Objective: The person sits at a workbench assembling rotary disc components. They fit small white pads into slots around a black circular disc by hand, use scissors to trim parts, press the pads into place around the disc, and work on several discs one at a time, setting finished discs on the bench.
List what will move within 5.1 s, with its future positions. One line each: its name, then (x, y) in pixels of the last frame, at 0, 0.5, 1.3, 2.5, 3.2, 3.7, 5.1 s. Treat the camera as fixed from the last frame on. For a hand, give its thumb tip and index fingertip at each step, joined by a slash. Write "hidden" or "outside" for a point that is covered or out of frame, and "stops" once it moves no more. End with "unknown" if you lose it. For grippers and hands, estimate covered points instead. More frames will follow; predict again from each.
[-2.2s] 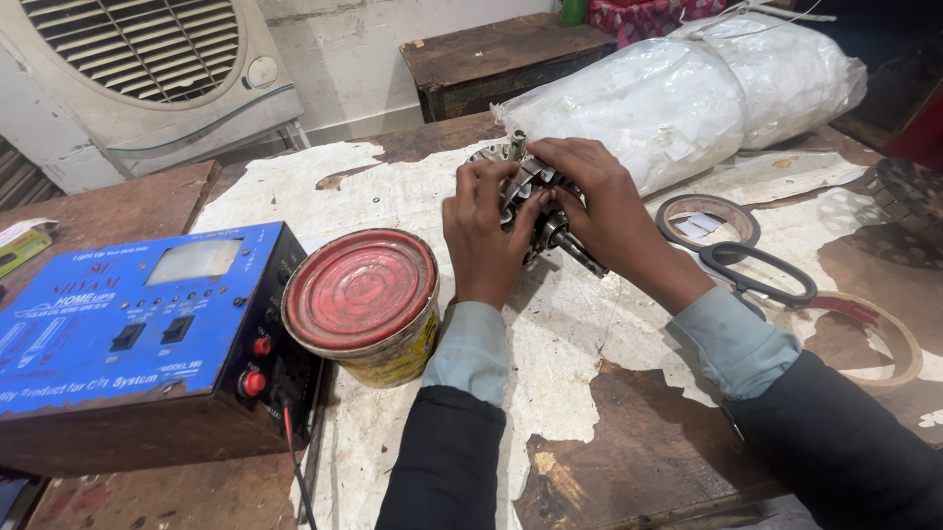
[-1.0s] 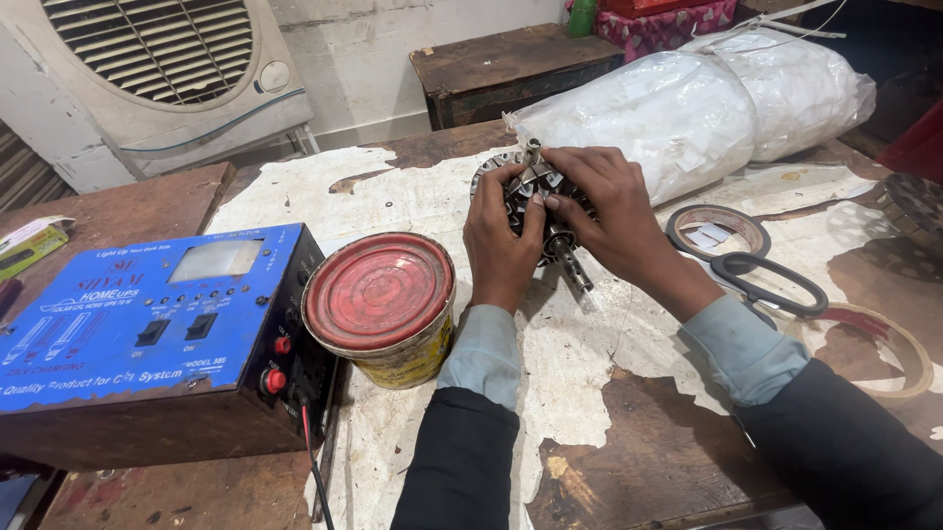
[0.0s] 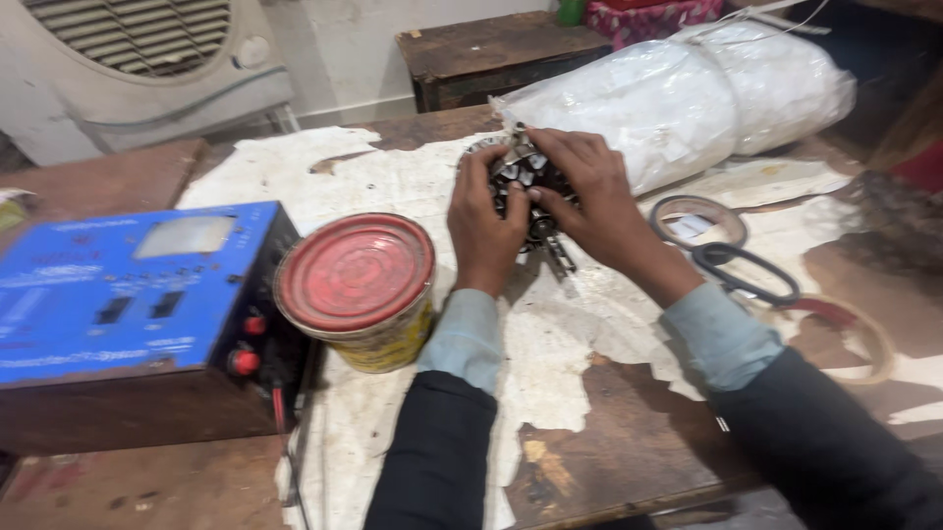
slotted metal disc with shaft and white inserts: (530, 197) (529, 202) (533, 198) (535, 200) (539, 201) (540, 200) (474, 207)
slotted metal disc with shaft and white inserts: (489, 149) (489, 149) (489, 149) (489, 149) (489, 149) (489, 149) (505, 170)
left hand: (515, 183)/(504, 150) (514, 189)/(502, 157) (532, 186)/(518, 152) (522, 185)/(517, 153) (477, 169)/(489, 167) (480, 172)/(469, 193) (446, 189)/(428, 169)
right hand: (536, 196)/(531, 127) (535, 191)/(531, 137) (542, 191)/(543, 143) (545, 185)/(543, 144) (550, 171)/(566, 140) (568, 180)/(581, 181) (531, 238)/(538, 171)

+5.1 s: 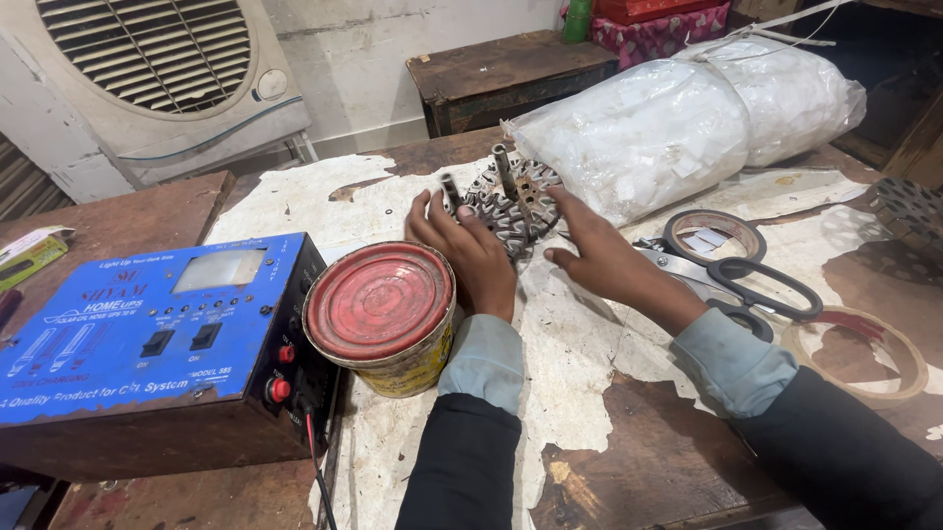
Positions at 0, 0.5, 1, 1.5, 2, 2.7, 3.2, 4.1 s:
slotted metal disc with shaft and white inserts: (488, 228) (463, 224) (404, 246) stops
slotted metal disc with shaft and white inserts: (517, 191) (518, 199) (521, 200) (521, 200) (520, 202) stops
left hand: (460, 211)/(442, 193) (456, 217)/(432, 202) (471, 210)/(440, 162) (505, 217)/(472, 171) (513, 216)/(465, 194) (493, 203)/(477, 220) (494, 211)/(476, 222) (499, 205)/(476, 219)
right hand: (545, 256)/(550, 190) (541, 260)/(540, 200) (550, 268)/(547, 218) (565, 251)/(564, 224) (552, 229)/(565, 200) (646, 138)/(626, 213) (632, 138)/(621, 215) (541, 199)/(564, 276)

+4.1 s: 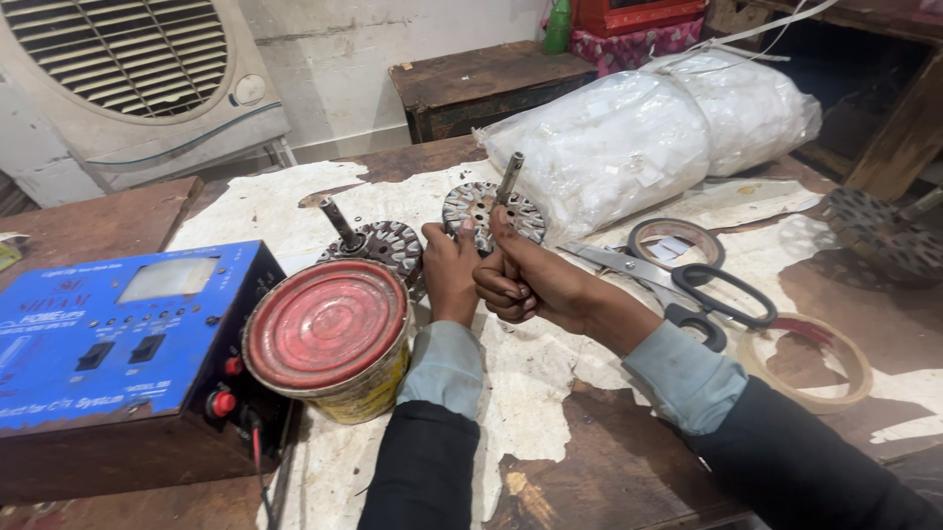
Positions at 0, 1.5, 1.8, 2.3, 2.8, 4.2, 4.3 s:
slotted metal disc with shaft and white inserts: (494, 215) (478, 212) (470, 204) stops
black slotted disc with shaft: (880, 236) (880, 236) (880, 236) (880, 236) (880, 236) outside (931, 222)
left hand: (469, 212)/(446, 226) (523, 227)/(496, 201) (484, 244)/(481, 201) (527, 230)/(528, 219) (544, 244)/(551, 228) (536, 246)/(542, 210) (536, 247)/(539, 208)
right hand: (504, 207)/(528, 284) (812, 165)/outside (846, 166)/outside (818, 155)/outside (875, 157)/outside (832, 184)/outside (832, 181)/outside

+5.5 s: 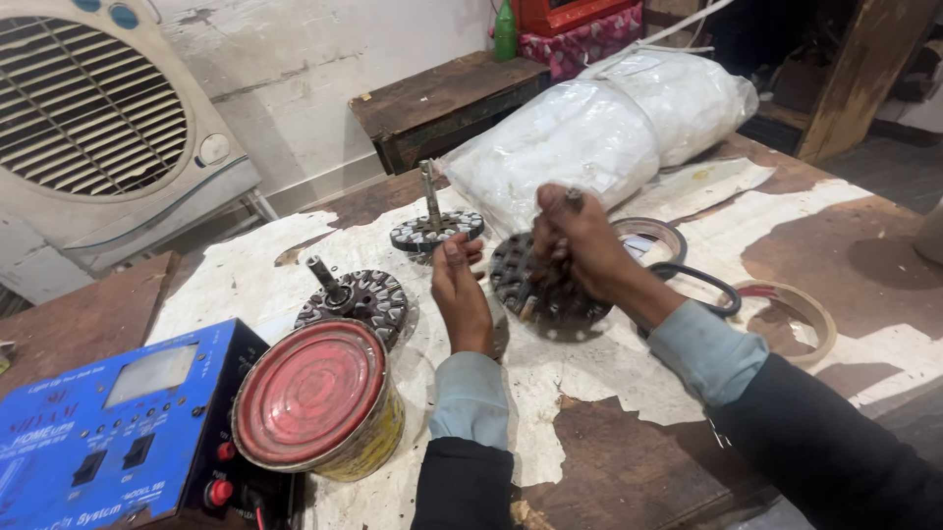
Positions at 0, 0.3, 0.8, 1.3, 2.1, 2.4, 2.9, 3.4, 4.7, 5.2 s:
black slotted disc with shaft: (550, 280) (530, 303) (545, 277) (498, 270) (500, 269) (496, 272) (494, 270) (502, 267) (515, 263) (517, 265)
left hand: (446, 237)/(467, 233) (444, 220)/(485, 253) (494, 230)/(502, 238) (438, 234)/(451, 270) (445, 233)/(450, 222) (435, 242)/(442, 249) (436, 242)/(442, 231) (466, 239)/(457, 217) (496, 228)/(505, 227) (503, 228)/(501, 237)
right hand: (548, 184)/(547, 220) (553, 193)/(512, 219) (555, 184)/(523, 227) (568, 195)/(562, 207) (596, 243)/(586, 235) (629, 248)/(637, 235) (631, 237)/(635, 231) (582, 202)/(579, 189) (526, 229)/(519, 218) (525, 230)/(512, 217)

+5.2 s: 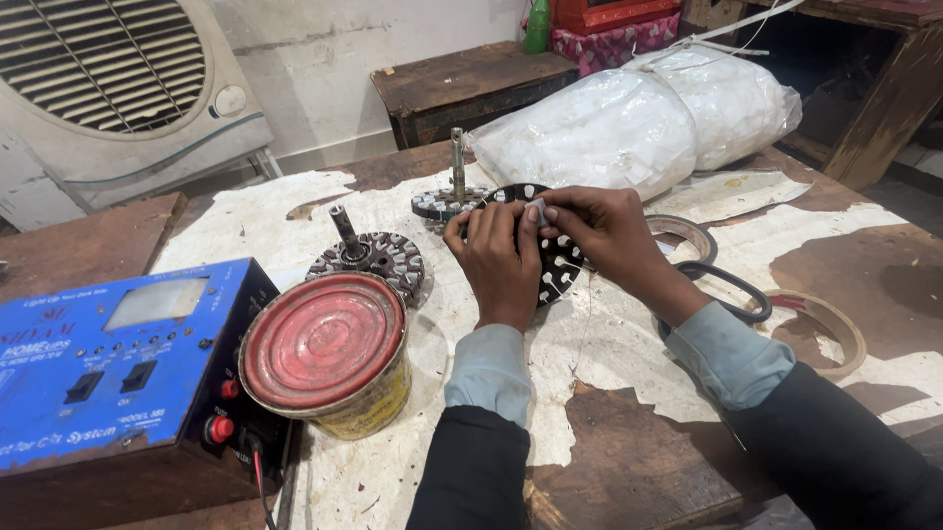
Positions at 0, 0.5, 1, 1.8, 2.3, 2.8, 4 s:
left hand: (530, 208)/(525, 218) (513, 204)/(513, 215) (511, 205)/(516, 212) (507, 203)/(515, 204) (513, 213)/(518, 205) (521, 208)/(528, 202) (528, 212)/(526, 210)
right hand: (550, 213)/(539, 199) (553, 209)/(539, 202) (543, 222)/(536, 213) (533, 232)/(528, 215) (531, 231)/(529, 195) (555, 205)/(551, 198) (551, 209)/(546, 206)

